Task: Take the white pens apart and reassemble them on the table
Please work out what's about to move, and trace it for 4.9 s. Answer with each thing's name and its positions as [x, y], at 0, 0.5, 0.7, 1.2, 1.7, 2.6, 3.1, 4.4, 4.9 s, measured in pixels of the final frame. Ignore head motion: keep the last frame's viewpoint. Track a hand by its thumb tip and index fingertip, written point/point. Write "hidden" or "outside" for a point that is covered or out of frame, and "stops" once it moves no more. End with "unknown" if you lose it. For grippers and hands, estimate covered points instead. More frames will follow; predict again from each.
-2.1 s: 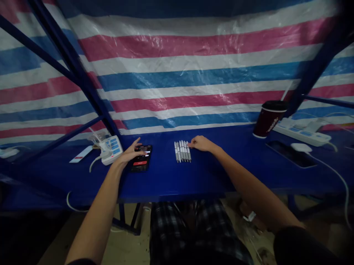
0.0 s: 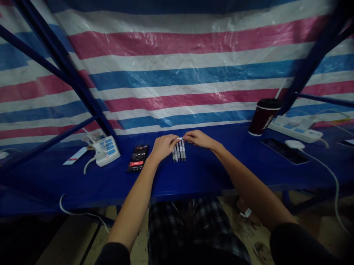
white pen: [180, 138] [179, 138] [178, 138] [179, 139] [177, 137] [176, 136] [175, 139] [168, 137] [170, 139]
left hand: [180, 139]/[180, 142] [178, 139]/[180, 140] [179, 139]/[181, 137] [180, 140]/[182, 138] [177, 139]/[183, 135] [181, 137]/[181, 133] [175, 134]/[177, 131] [168, 133]/[170, 128] [169, 134]/[172, 129]
right hand: [183, 137]/[185, 143] [181, 136]/[182, 140] [181, 135]/[182, 133] [182, 136]/[183, 134] [185, 137]/[184, 134] [183, 128]/[184, 130] [187, 127]/[189, 128] [182, 134]/[183, 136] [183, 134]/[185, 135]

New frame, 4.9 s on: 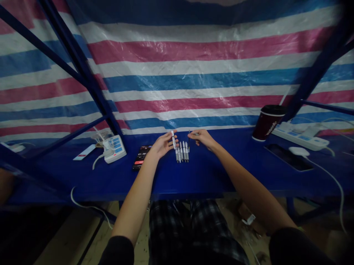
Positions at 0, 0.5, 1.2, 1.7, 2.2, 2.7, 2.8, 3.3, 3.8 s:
white pen: [174, 140] [179, 145] [178, 145] [174, 138] [176, 140] [181, 141] stops
left hand: [173, 135]/[176, 131] [180, 140]/[184, 138] [181, 141]/[183, 139] [178, 141]/[180, 137] [179, 141]/[181, 138] [183, 143]/[184, 138] stops
right hand: [186, 135]/[189, 137] [191, 127]/[191, 129] [183, 137]/[183, 137] [192, 135]/[190, 132] [190, 139]/[188, 137] [185, 140]/[185, 141] stops

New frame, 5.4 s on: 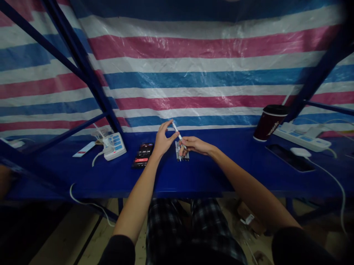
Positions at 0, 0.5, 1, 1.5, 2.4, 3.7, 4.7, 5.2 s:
white pen: [178, 133] [178, 133] [172, 149] [174, 151] hidden hidden [178, 153] [178, 153]
white pen: [188, 156] [188, 156] [188, 150] [193, 149] [189, 139] [183, 137] [181, 136] [177, 137]
left hand: [179, 133]/[174, 119] [178, 132]/[175, 120] [175, 147]/[174, 139] [176, 141]/[173, 138] [189, 142]/[191, 136] [184, 139]/[185, 137] [182, 138]/[187, 137] [182, 139]/[183, 138]
right hand: [180, 141]/[180, 145] [179, 140]/[180, 144] [184, 146]/[190, 149] [190, 147]/[195, 148] [187, 139]/[189, 144] [185, 138]/[187, 134] [189, 138]/[187, 135] [191, 137]/[187, 135]

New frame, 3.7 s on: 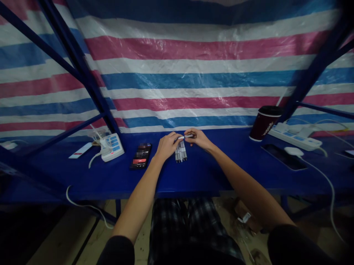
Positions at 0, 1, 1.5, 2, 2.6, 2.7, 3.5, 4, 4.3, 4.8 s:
white pen: [181, 138] [180, 137] [177, 139] [176, 139] [175, 139] [174, 138] [173, 139] [176, 141] stops
right hand: [184, 139]/[185, 134] [187, 138]/[185, 136] [190, 137]/[185, 136] [189, 137]/[189, 138] [192, 134]/[190, 138] [193, 140]/[191, 142] [192, 150]/[191, 151] [193, 138]/[192, 138] [192, 139]/[191, 139] [190, 136]/[189, 139]

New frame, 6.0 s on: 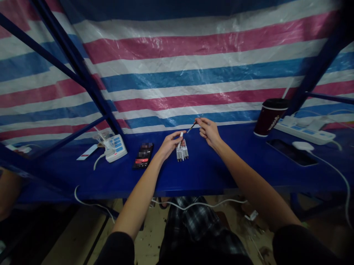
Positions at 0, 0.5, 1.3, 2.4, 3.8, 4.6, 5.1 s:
white pen: [180, 138] [181, 139] [184, 142] [184, 144] [174, 136] [178, 138] [184, 139]
left hand: [184, 138]/[186, 132] [181, 138]/[183, 132] [183, 139]/[184, 133] [186, 141]/[189, 137] [176, 137]/[178, 133] [179, 139]/[183, 136] [183, 138]/[185, 132]
right hand: [196, 119]/[196, 121] [182, 136]/[184, 137] [181, 139]/[185, 139] [192, 122]/[193, 125] [195, 128]/[192, 124] [189, 138]/[189, 134] [186, 140]/[185, 137]

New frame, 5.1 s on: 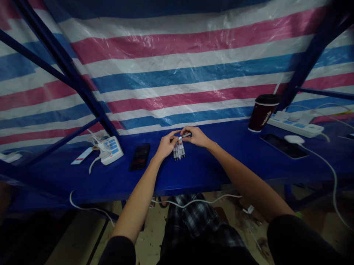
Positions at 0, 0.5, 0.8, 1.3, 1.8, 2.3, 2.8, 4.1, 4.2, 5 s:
white pen: [180, 138] [178, 137] [178, 137] [178, 137] [179, 137] [174, 133] [174, 133] [172, 154] stops
white pen: [183, 149] [183, 149] [183, 149] [183, 149] [183, 149] hidden hidden [194, 136] [187, 135] [181, 137]
left hand: [179, 138]/[181, 131] [178, 139]/[180, 131] [179, 139]/[181, 132] [179, 138]/[182, 136] [180, 139]/[182, 137] [174, 132]/[169, 121] [174, 131]/[168, 119] [172, 133]/[169, 126] [183, 138]/[180, 125] [180, 138]/[182, 139]
right hand: [182, 139]/[181, 136] [181, 137]/[181, 135] [181, 137]/[182, 137] [181, 136]/[184, 138] [182, 138]/[184, 140] [176, 142]/[179, 144] [174, 140]/[178, 143] [190, 138]/[193, 141] [186, 137]/[187, 140] [183, 136]/[183, 140]

